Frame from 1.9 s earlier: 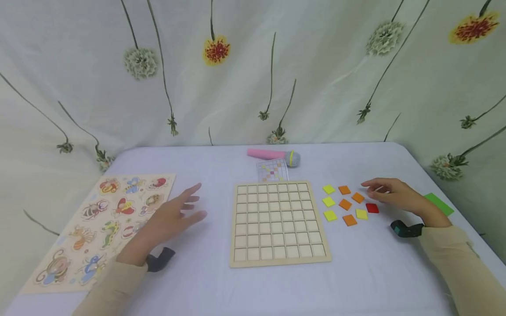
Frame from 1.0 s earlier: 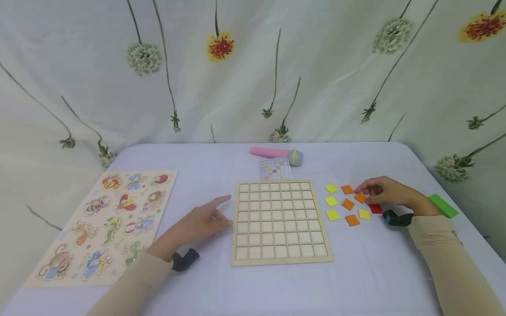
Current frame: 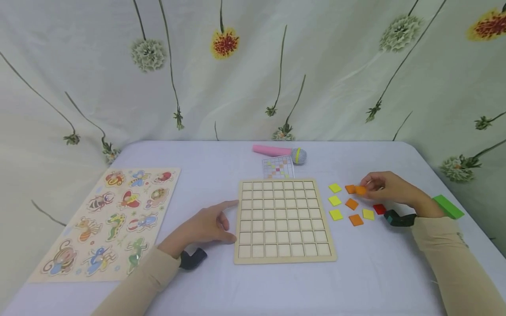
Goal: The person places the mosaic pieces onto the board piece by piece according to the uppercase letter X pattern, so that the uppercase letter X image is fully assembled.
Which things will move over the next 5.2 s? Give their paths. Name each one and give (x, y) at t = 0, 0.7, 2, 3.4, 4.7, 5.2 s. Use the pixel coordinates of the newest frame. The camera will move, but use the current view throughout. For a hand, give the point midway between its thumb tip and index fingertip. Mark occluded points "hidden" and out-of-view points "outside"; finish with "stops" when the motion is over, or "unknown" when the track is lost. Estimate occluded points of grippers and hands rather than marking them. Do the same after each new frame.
orange square mosaic tile: (361, 190) (341, 189) (312, 190) (283, 190) (263, 191) (258, 192)
right hand: (350, 193) (332, 191) (303, 190) (275, 190) (254, 192) (251, 193)

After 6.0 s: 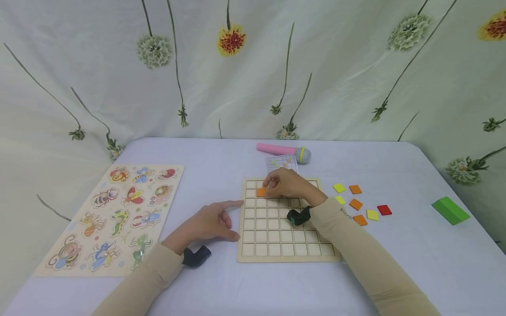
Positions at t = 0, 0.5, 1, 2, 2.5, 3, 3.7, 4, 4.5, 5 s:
yellow square mosaic tile: (340, 200) (340, 200) (340, 200) (340, 200) (339, 200) (336, 196) (326, 189) (319, 188) (310, 188) (304, 189)
right hand: (255, 192) (265, 190) (287, 186) (328, 195) (331, 200) (330, 198) (318, 191) (311, 190) (302, 188) (297, 189)

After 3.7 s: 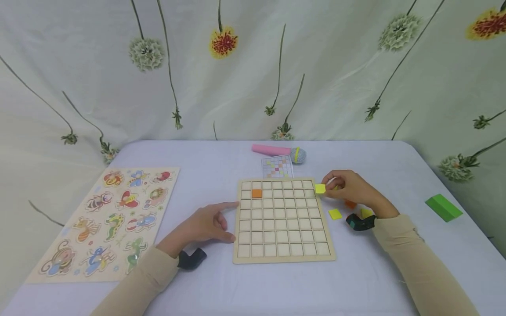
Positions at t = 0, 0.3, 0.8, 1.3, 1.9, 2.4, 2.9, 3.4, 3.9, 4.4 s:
yellow square mosaic tile: (320, 189) (314, 188) (304, 188) (299, 189) stops
right hand: (313, 191) (306, 190) (297, 188) (292, 189) (292, 191) (291, 193) (294, 189) (312, 191) (333, 202) (345, 213)

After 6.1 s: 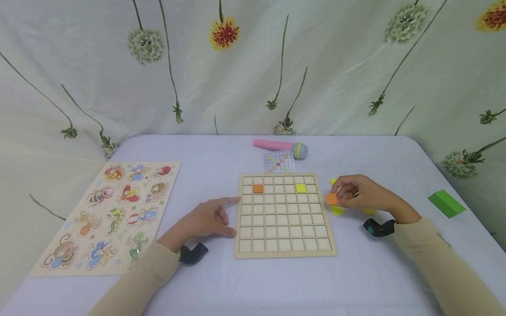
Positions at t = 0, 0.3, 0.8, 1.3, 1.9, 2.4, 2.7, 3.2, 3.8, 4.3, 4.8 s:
orange square mosaic tile: (332, 198) (320, 196) (306, 194) (295, 195) (281, 197) (274, 197) (270, 198) stops
right hand: (325, 200) (313, 196) (299, 194) (288, 195) (274, 197) (267, 197) (263, 198) (263, 200) (269, 197) (288, 196) (309, 203)

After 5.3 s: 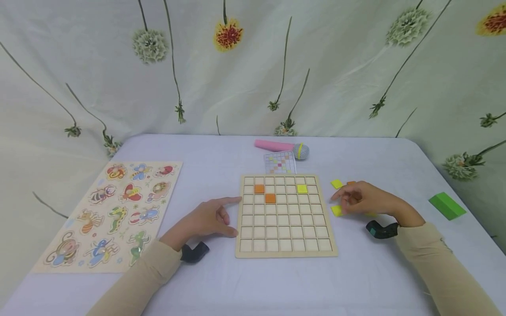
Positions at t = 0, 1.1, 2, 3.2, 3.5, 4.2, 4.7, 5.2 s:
yellow square mosaic tile: (337, 211) (337, 207) (324, 204) (300, 196) (297, 196) (293, 197) stops
right hand: (327, 207) (331, 209) (318, 205) (293, 197) (289, 197) (286, 198) (286, 199) (296, 196)

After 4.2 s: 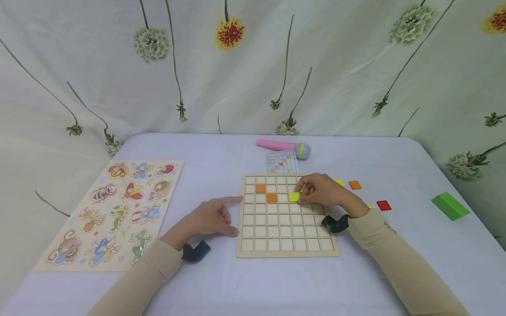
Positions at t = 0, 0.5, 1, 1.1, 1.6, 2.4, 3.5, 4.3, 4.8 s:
red square mosaic tile: (383, 205) (383, 205) (383, 205) (383, 205) (383, 205) (383, 205) (383, 205) (384, 204) (377, 192)
right hand: (287, 198) (287, 198) (298, 196) (300, 196) (319, 195) (356, 189) (376, 202) (376, 206) (368, 195)

